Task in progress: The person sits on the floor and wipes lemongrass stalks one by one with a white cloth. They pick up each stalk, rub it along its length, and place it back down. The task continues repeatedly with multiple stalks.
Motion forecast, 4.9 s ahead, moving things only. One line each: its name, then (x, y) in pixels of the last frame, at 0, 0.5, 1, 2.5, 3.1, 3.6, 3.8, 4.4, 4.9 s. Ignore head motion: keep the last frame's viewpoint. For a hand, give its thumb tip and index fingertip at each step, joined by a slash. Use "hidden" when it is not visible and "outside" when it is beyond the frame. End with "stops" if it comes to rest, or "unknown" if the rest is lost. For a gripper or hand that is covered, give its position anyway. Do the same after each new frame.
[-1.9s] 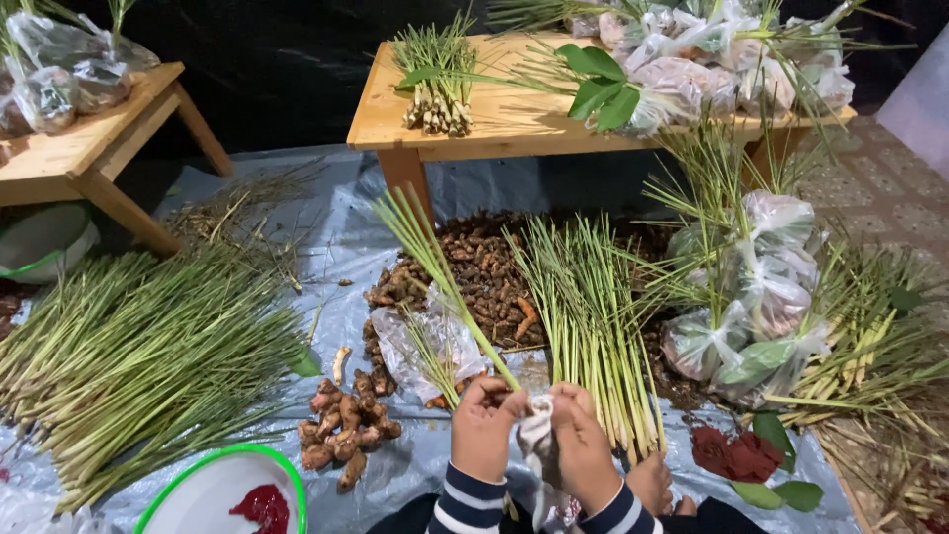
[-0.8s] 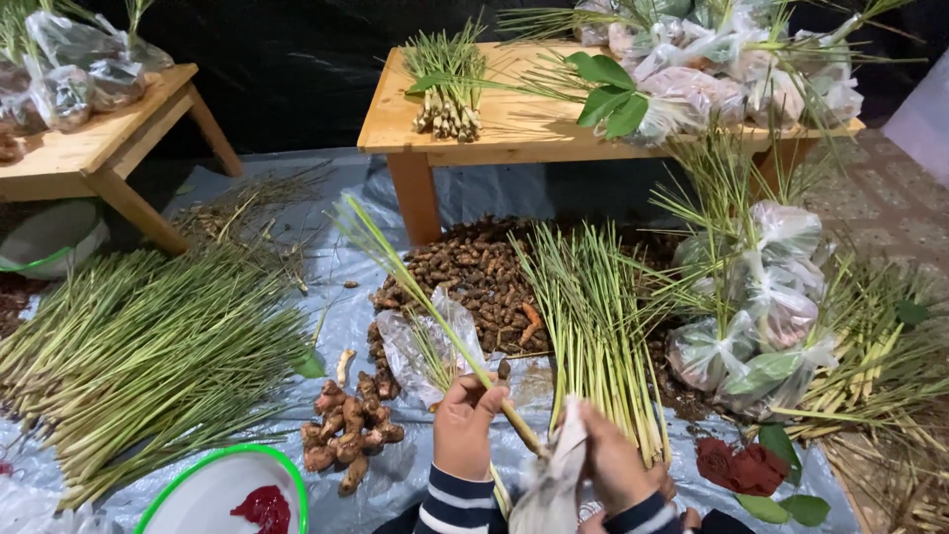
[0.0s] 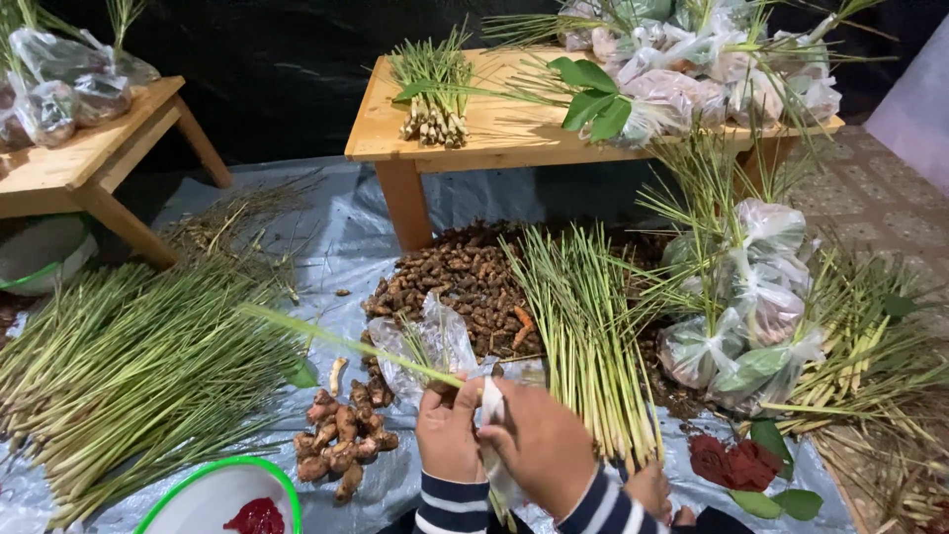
white cloth: (494, 423) (511, 453) (511, 451) (527, 464) (561, 396) (570, 371) (563, 419) (543, 419) (573, 403)
lemongrass stalk: (408, 365) (407, 344) (402, 331) (442, 341) (502, 317) (518, 301) (489, 297) (541, 308) (593, 323)
left hand: (476, 382)/(469, 376) (485, 387)/(482, 383) (473, 377)/(474, 366) (526, 406)/(532, 411) (546, 430)/(531, 404) (532, 416)/(523, 397) (514, 412)/(509, 393) (545, 435)/(525, 412) (571, 466)/(565, 442)
right hand: (492, 417)/(501, 386) (522, 395)/(515, 419) (499, 421)/(511, 410) (546, 414)/(524, 412) (567, 413)/(571, 358) (603, 397)/(591, 365) (589, 401)/(579, 386) (552, 422)/(534, 394) (573, 388)/(554, 384)

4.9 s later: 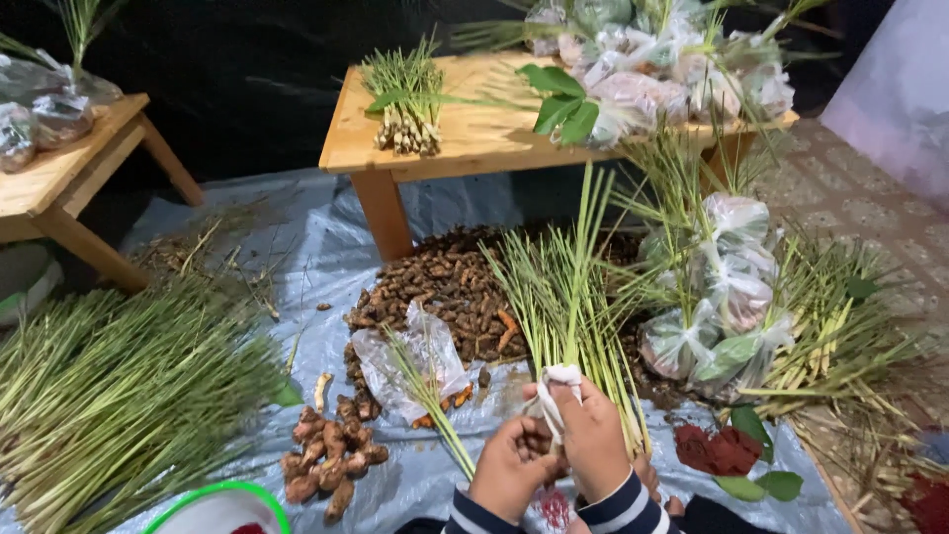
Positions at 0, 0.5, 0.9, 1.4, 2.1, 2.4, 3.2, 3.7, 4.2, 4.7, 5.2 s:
white cloth: (556, 398) (605, 353) (534, 416) (566, 372) (590, 353) (607, 330) (509, 444) (504, 429) (522, 421) (542, 412) (501, 454)
lemongrass stalk: (572, 319) (625, 346) (531, 313) (586, 314) (596, 340) (596, 349) (410, 348) (395, 363) (407, 356) (400, 372) (422, 354)
left hand: (558, 461)/(552, 438) (553, 450)/(559, 433) (529, 428)/(534, 402) (558, 469)/(549, 420) (556, 456)/(552, 451) (552, 469)/(552, 461) (500, 416)/(495, 398) (479, 405)/(484, 415) (480, 414)/(474, 412) (478, 408)/(476, 402) (487, 423)/(487, 415)
right hand: (556, 383)/(537, 380) (637, 328)/(607, 320) (547, 419)/(539, 408) (568, 355)/(552, 359) (591, 329)/(575, 329) (613, 299)/(600, 301) (528, 413)/(510, 393) (513, 415)/(497, 435) (493, 437)/(491, 449) (563, 394)/(533, 374) (504, 418)/(495, 439)

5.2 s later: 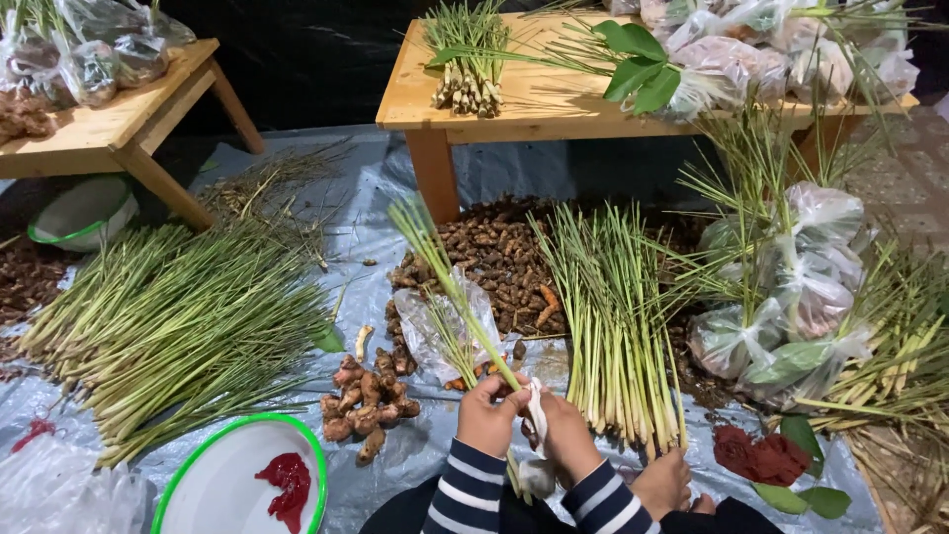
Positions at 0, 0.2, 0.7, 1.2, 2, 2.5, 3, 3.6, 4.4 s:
white cloth: (535, 423) (538, 425) (541, 413) (574, 445) (577, 427) (583, 407) (560, 398) (664, 433) (658, 442)
lemongrass stalk: (467, 316) (464, 321) (470, 320) (447, 337) (516, 355) (553, 368) (552, 367) (475, 385) (471, 388)
left hand: (525, 391)/(527, 383) (524, 383)/(517, 362) (518, 379)/(512, 364) (496, 377)/(480, 351) (528, 391)/(537, 369) (548, 406)/(554, 384) (559, 416)/(564, 395) (478, 383)/(474, 381) (489, 398)/(458, 396)
right hand: (543, 389)/(531, 408) (550, 395)/(540, 416) (546, 417)/(541, 435) (592, 409)/(578, 408) (609, 393)/(575, 389) (601, 367)/(574, 379) (556, 393)/(565, 388) (682, 399)/(678, 392) (683, 409)/(680, 408)

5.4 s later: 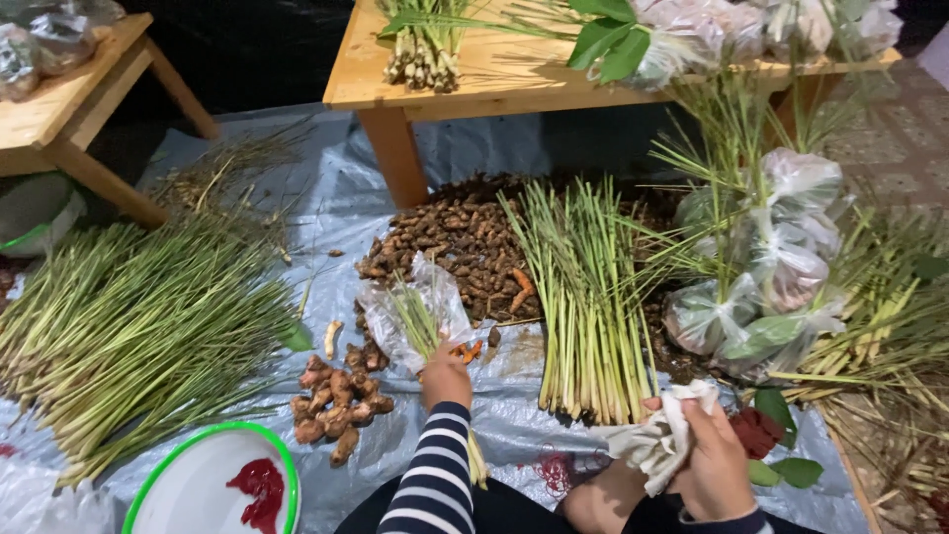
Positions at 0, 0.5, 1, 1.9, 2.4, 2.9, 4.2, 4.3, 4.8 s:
white cloth: (661, 435) (712, 442) (679, 432) (619, 425) (505, 460) (527, 464) (521, 456) (522, 463) (552, 442)
lemongrass stalk: hidden (539, 313) (545, 325) (460, 313) (427, 313) (421, 323) (441, 322) (448, 325) (440, 322)
left hand: (461, 360)/(455, 353) (542, 371)/(537, 366) (551, 368)/(553, 359) (500, 422)/(498, 387) (504, 422)/(493, 398) (498, 421)/(489, 396) (514, 425)/(515, 426) (518, 424)/(518, 425) (502, 415)/(512, 408)
right hand: (690, 400)/(676, 394) (717, 419)/(715, 412) (713, 415)/(724, 410) (641, 432)/(628, 422) (504, 448)/(518, 434) (545, 431)/(559, 427) (516, 448)/(516, 438) (522, 442)/(520, 454) (575, 411)/(533, 403)

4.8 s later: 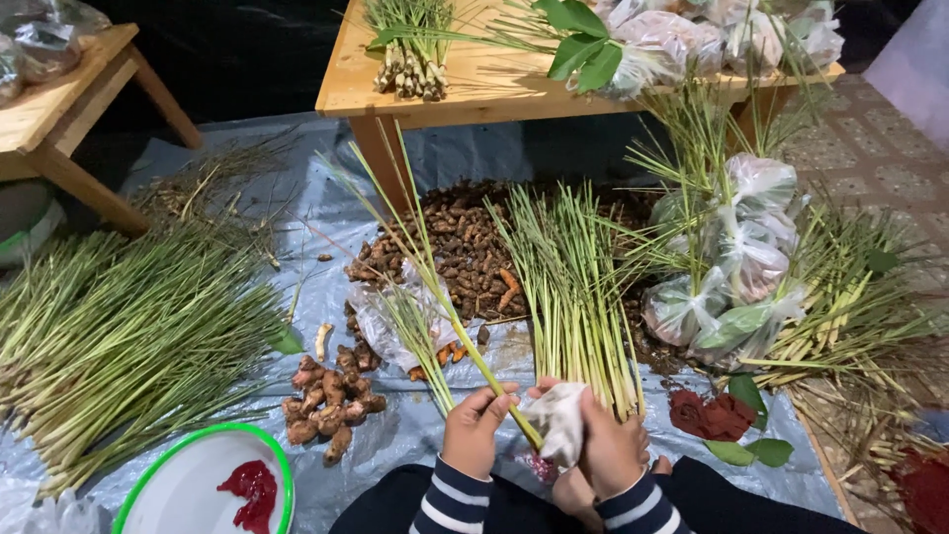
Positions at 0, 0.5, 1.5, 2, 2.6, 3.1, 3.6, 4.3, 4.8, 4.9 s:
white cloth: (558, 420) (538, 446) (539, 445) (508, 400) (543, 379) (572, 378) (538, 419) (538, 420) (545, 440) (546, 440)
lemongrass stalk: (448, 311) (459, 303) (472, 301) (514, 302) (564, 303) (523, 331) (474, 356) (451, 384) (468, 383) (468, 385)
left hand: (509, 397)/(518, 390) (526, 398)/(519, 395) (516, 395)/(517, 369) unknown
right hand: (578, 389)/(538, 385) (562, 400)/(538, 409) (532, 414)/(525, 384) (519, 393)/(514, 385) (555, 373)/(550, 364) (596, 377)/(575, 367) (537, 419)/(541, 423) (545, 425)/(542, 392) (519, 435)/(521, 438) (522, 438)/(523, 440)

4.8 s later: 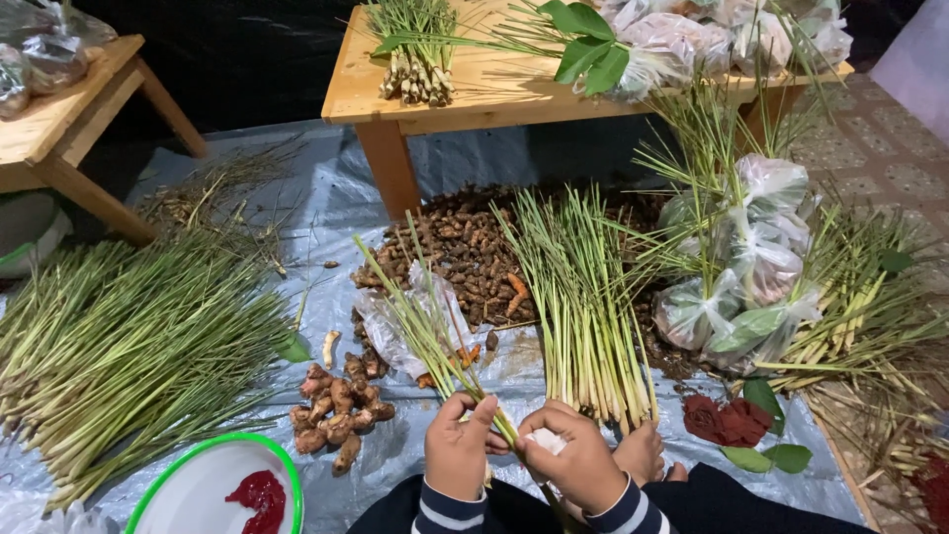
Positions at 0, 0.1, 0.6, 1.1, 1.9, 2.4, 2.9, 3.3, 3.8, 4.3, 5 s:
white cloth: (546, 442) (546, 443) (538, 449) (538, 447) (541, 440) (542, 438) (545, 439) (549, 453) (602, 413) (548, 336) (583, 416)
lemongrass stalk: (467, 386) (467, 388) (446, 395) (454, 393) (461, 395) (462, 397) (452, 402) (440, 402) (418, 383) (432, 385) (438, 379)
short strip of lemongrass sheath: hidden hidden hidden hidden hidden hidden (514, 434) (533, 455) (587, 422) (533, 361) (496, 320)
left hand: (493, 399)/(488, 417) (495, 400)/(495, 409) (469, 394)/(475, 413) (468, 394)/(479, 396) (487, 403)/(496, 407) (474, 400)/(491, 414) (458, 392)/(477, 410) (437, 386)/(458, 398) (405, 362)/(426, 374) (425, 363)/(441, 379) (428, 359)/(447, 374)
right hand: (519, 438)/(521, 441) (522, 441)/(523, 443) (519, 444)/(515, 453) (508, 439)/(508, 449) (513, 434)/(514, 441) (522, 432)/(516, 437) (512, 428)/(518, 445) (520, 439)/(522, 447) (608, 367)/(595, 374) (537, 322)/(531, 325) (619, 395)/(587, 388)

